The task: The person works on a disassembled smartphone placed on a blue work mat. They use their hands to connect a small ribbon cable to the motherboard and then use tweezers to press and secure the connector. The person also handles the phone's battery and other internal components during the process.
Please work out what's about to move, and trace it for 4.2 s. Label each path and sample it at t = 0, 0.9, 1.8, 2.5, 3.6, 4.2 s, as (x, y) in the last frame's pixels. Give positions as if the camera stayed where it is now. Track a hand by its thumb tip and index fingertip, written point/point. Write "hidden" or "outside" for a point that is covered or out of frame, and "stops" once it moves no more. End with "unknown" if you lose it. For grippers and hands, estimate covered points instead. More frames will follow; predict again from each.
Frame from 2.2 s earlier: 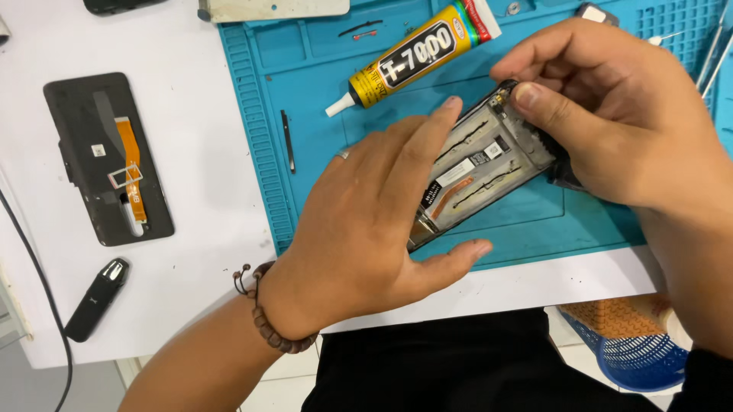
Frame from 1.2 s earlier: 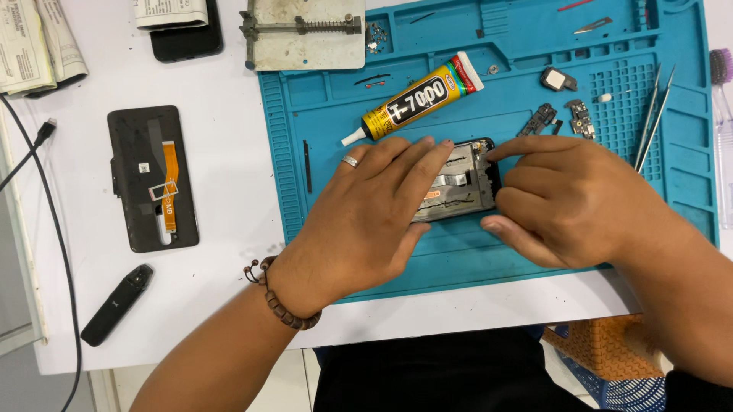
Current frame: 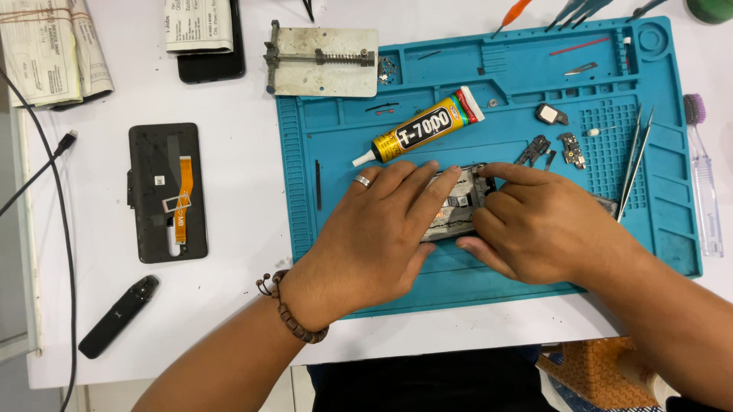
opened smartphone chassis: (433, 207) (432, 207) (450, 207) (452, 212) (452, 191) (453, 239)
left hand: (430, 249)/(453, 173) (431, 247)/(454, 172) (441, 248)/(464, 170) (440, 251)/(468, 179) (454, 241)/(445, 142) (426, 190)/(441, 164)
right hand: (459, 242)/(497, 231) (462, 241)/(492, 228) (579, 155)/(584, 129) (581, 164)/(584, 143) (532, 165)/(491, 146) (517, 181)/(482, 163)

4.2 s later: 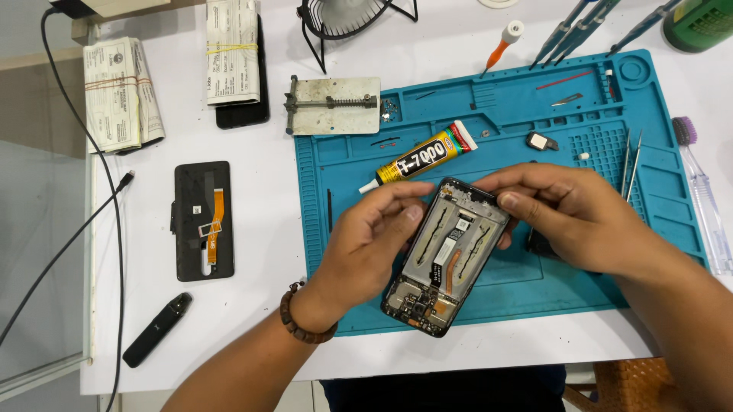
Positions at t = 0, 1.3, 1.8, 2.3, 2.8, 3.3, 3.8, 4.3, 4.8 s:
opened smartphone chassis: (447, 256) (454, 272) (454, 275) stops
left hand: (416, 212)/(432, 190) (427, 227)/(436, 208) (431, 228)/(439, 208) (429, 229)/(436, 217) (428, 228)/(436, 218) (429, 228)/(435, 212) (430, 230)/(437, 196) (430, 233)/(448, 194) (433, 235)/(451, 198)
right hand: (503, 203)/(473, 188) (491, 203)/(461, 201) (491, 203)/(462, 200) (491, 203)/(462, 200) (491, 202)/(462, 199) (492, 201)/(463, 198) (490, 199)/(467, 209) stops

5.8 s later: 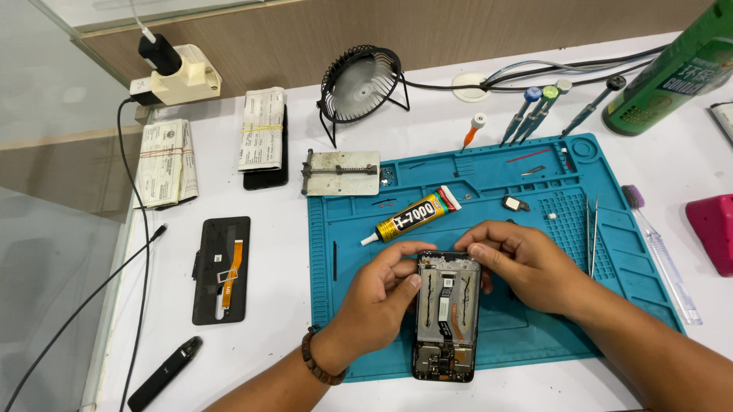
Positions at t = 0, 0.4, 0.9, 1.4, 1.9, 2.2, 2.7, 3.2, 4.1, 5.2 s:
left hand: (421, 276)/(436, 249) (423, 278)/(440, 247) (421, 275)/(436, 248) (422, 277)/(440, 252) (422, 275)/(434, 240) (423, 274)/(425, 257) (422, 274)/(423, 270) (419, 272)/(420, 268) (418, 269)/(417, 263) (417, 268)/(415, 261)
right hand: (471, 249)/(455, 253) (472, 250)/(459, 262) (473, 247)/(461, 258) (472, 248)/(462, 262) (474, 248)/(462, 258) (473, 246)/(463, 260) (473, 245)/(464, 259) (498, 229)/(498, 214) (481, 255)/(482, 241) (485, 247)/(478, 240)

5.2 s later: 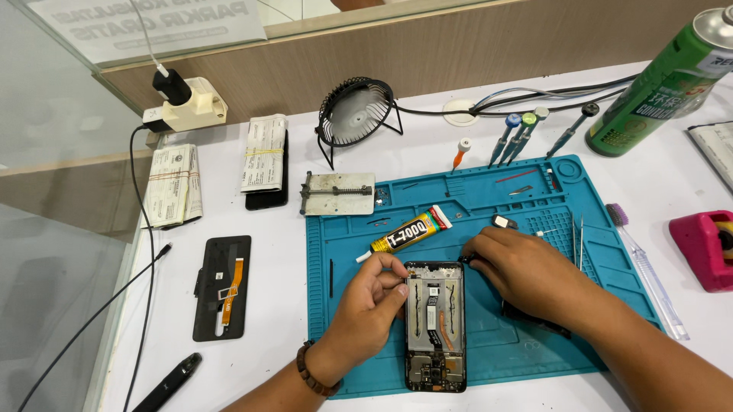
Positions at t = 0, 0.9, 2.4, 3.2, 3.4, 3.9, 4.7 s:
opened smartphone chassis: (435, 326) (436, 327) (431, 308) (433, 310) (433, 311) (435, 315) (434, 318)
small circuit board: (467, 259) (466, 258) (445, 251) (450, 254) (455, 251) (468, 243) (483, 225)
right hand: (474, 265)/(467, 258) (475, 264)/(462, 257) (462, 260)/(457, 239) (464, 251)/(459, 253) (471, 246)/(467, 247) (483, 241)/(480, 235) (485, 237)/(490, 216)

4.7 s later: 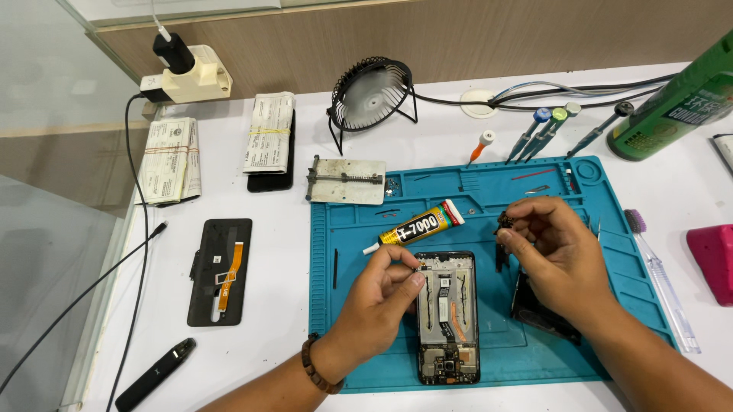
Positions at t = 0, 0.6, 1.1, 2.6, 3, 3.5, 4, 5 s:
small circuit board: (506, 223) (606, 176) (498, 241) (482, 243) (483, 238) (482, 241) stops
left hand: (419, 276)/(417, 270) (412, 269)/(416, 273) (415, 272)/(416, 274) (416, 276)/(417, 277) (415, 275)/(416, 274) (417, 274)/(416, 274) (417, 275)/(414, 269) (425, 283)/(430, 256)
right hand: (505, 235)/(512, 214) (578, 186)/(620, 149) (487, 255)/(490, 224) (481, 259)/(480, 235) (485, 255)/(485, 228) (484, 255)/(480, 237) (484, 254)/(478, 236) (480, 254)/(460, 262)

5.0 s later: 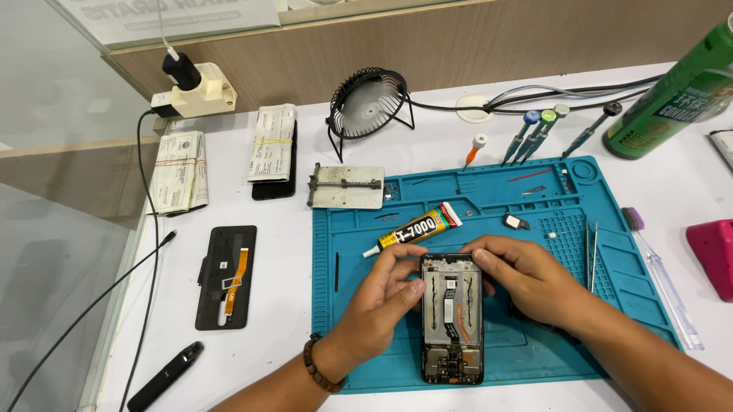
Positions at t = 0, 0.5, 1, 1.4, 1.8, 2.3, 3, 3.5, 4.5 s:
right hand: (475, 254)/(457, 263) (489, 246)/(465, 260) (490, 246)/(466, 259) (482, 253)/(467, 264) (481, 254)/(464, 265) (479, 257)/(460, 264) (604, 181)/(629, 127) (483, 258)/(476, 236) (484, 259)/(482, 246)

